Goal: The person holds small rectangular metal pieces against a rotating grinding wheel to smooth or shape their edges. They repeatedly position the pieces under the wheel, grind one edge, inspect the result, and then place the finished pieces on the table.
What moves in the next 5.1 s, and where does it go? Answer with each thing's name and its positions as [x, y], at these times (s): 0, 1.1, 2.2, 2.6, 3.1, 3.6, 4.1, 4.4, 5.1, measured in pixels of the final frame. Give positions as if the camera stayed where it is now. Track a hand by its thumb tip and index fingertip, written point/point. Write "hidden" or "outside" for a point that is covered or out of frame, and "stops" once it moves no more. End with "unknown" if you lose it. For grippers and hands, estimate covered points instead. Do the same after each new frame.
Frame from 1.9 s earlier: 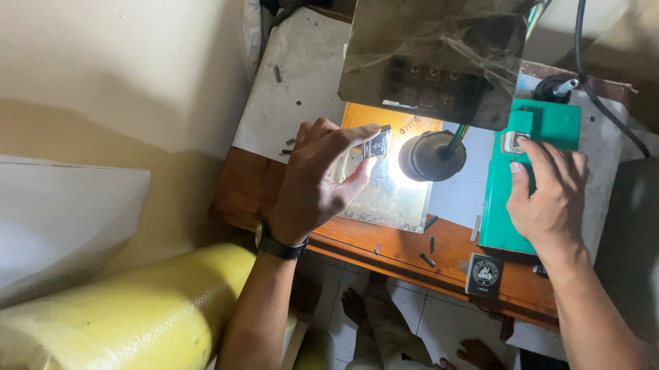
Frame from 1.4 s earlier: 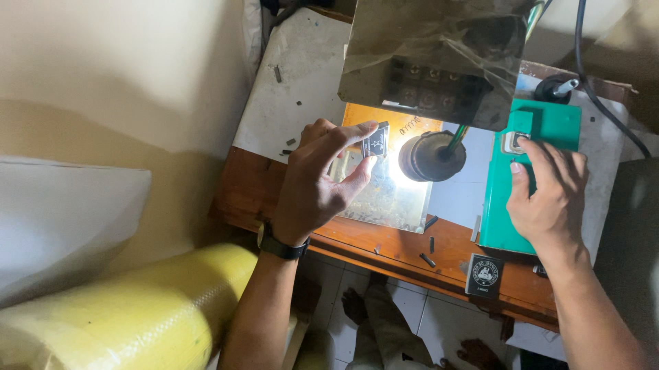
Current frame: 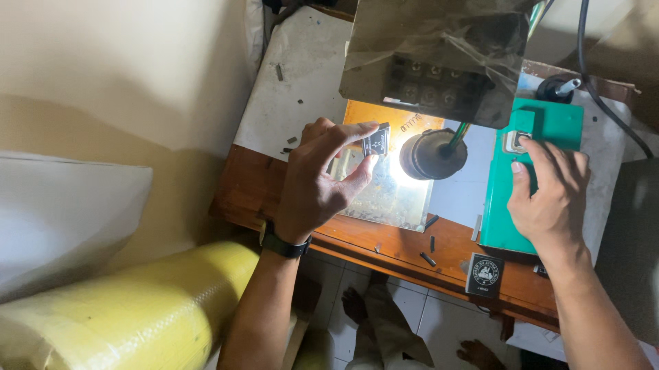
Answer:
left hand: [370, 160]/[374, 129] [374, 158]/[375, 134] [373, 157]/[376, 136] [374, 161]/[377, 136] [373, 158]/[376, 139] stops

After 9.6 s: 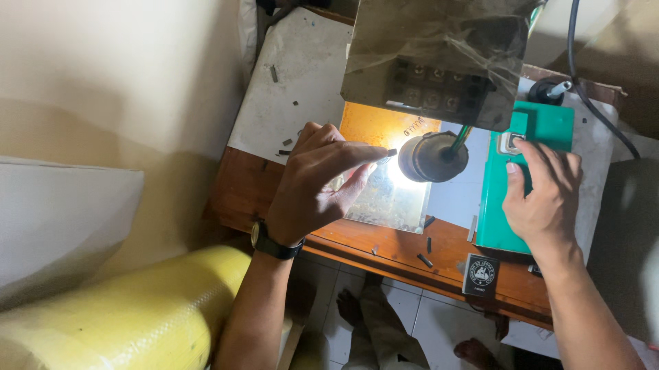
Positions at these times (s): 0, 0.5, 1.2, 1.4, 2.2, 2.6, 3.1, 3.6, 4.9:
small black rectangular plate with white print: [387, 155] [390, 155] [391, 156] [391, 156] [392, 156] [392, 157] [393, 157] [392, 156] [371, 185]
left hand: [369, 159]/[384, 155] [368, 159]/[387, 155] [367, 161]/[387, 156] [365, 160]/[387, 157] [364, 160]/[390, 157] [365, 162]/[390, 158] [363, 164]/[388, 160] [362, 163]/[390, 159] [364, 201]/[365, 170]

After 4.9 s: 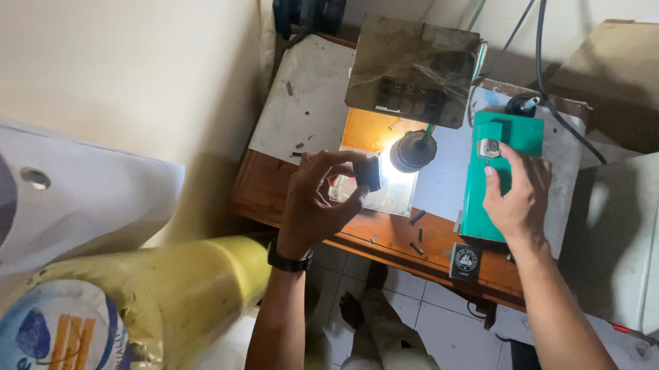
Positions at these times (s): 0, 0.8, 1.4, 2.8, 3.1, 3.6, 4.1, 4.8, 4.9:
small black rectangular plate with white print: [368, 174] [381, 222] [376, 238] [385, 246] [387, 240] [396, 243] [404, 229] [413, 250] [427, 257]
thin dark offcut strip: hidden hidden [393, 235] [434, 204] [427, 177] stops
left hand: [362, 188]/[363, 161] [385, 239]/[379, 201] [379, 268]/[380, 211] [378, 266]/[385, 219] [373, 260]/[387, 211] [383, 260]/[401, 215] [398, 246]/[387, 220] [396, 255]/[397, 235] [410, 263]/[411, 241]
right hand: [493, 167]/[500, 146] [381, 245]/[412, 201] [384, 256]/[398, 225] [444, 214]/[443, 209] [443, 203]/[441, 189] [411, 236]/[411, 227] [429, 233]/[428, 228] [418, 255]/[422, 230] [430, 263]/[434, 241]

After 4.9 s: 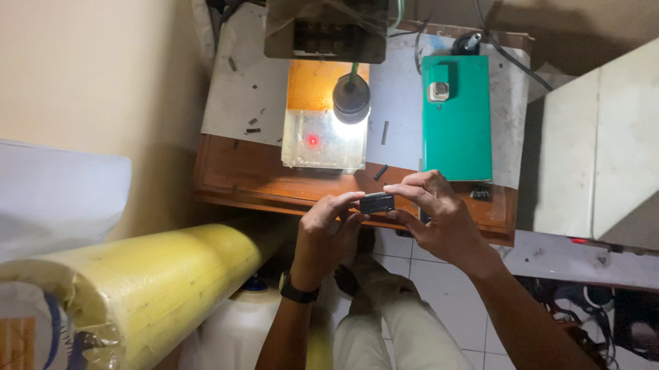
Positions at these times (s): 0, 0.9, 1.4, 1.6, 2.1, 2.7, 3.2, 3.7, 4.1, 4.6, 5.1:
small black rectangular plate with white print: [377, 202] [464, 209] [456, 208] stops
larger black plate with round white logo: hidden [432, 205] [431, 205] [432, 206] [418, 210] [354, 192] [335, 182] [317, 168] [284, 137] [280, 101] [288, 100]
left hand: [367, 213]/[363, 191] [423, 234]/[415, 217] [421, 227]/[413, 210] [420, 227]/[416, 210] [411, 232]/[395, 218] [366, 224]/[320, 181] [347, 204]/[294, 173] [317, 179]/[301, 157] [292, 148]/[279, 129] [280, 107]/[272, 85] [289, 105]/[283, 86]
right hand: [388, 211]/[387, 188] [470, 222]/[477, 206] [460, 221]/[468, 204] [459, 220]/[467, 204] [452, 214]/[444, 193] [373, 200]/[377, 174] [353, 192]/[360, 166] [337, 183]/[348, 155] [422, 144]/[424, 133] [436, 127]/[443, 100] [428, 117]/[434, 89]

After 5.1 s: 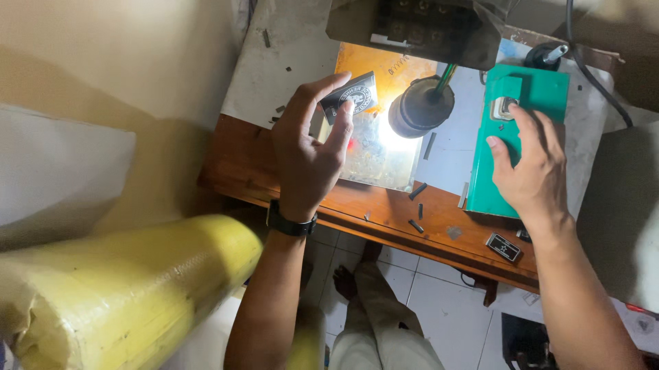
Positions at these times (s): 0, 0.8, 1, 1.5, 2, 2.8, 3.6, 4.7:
left hand: [345, 103]/[343, 78] [343, 103]/[350, 80] [345, 105]/[353, 83] [345, 107]/[352, 87] [347, 110]/[357, 90] [346, 112]/[356, 92] [347, 113]/[358, 95] [346, 114]/[359, 98]
right hand: [494, 139]/[511, 107] [502, 127]/[507, 105] [500, 127]/[507, 104] [502, 129]/[507, 105] [503, 128]/[507, 105] stops

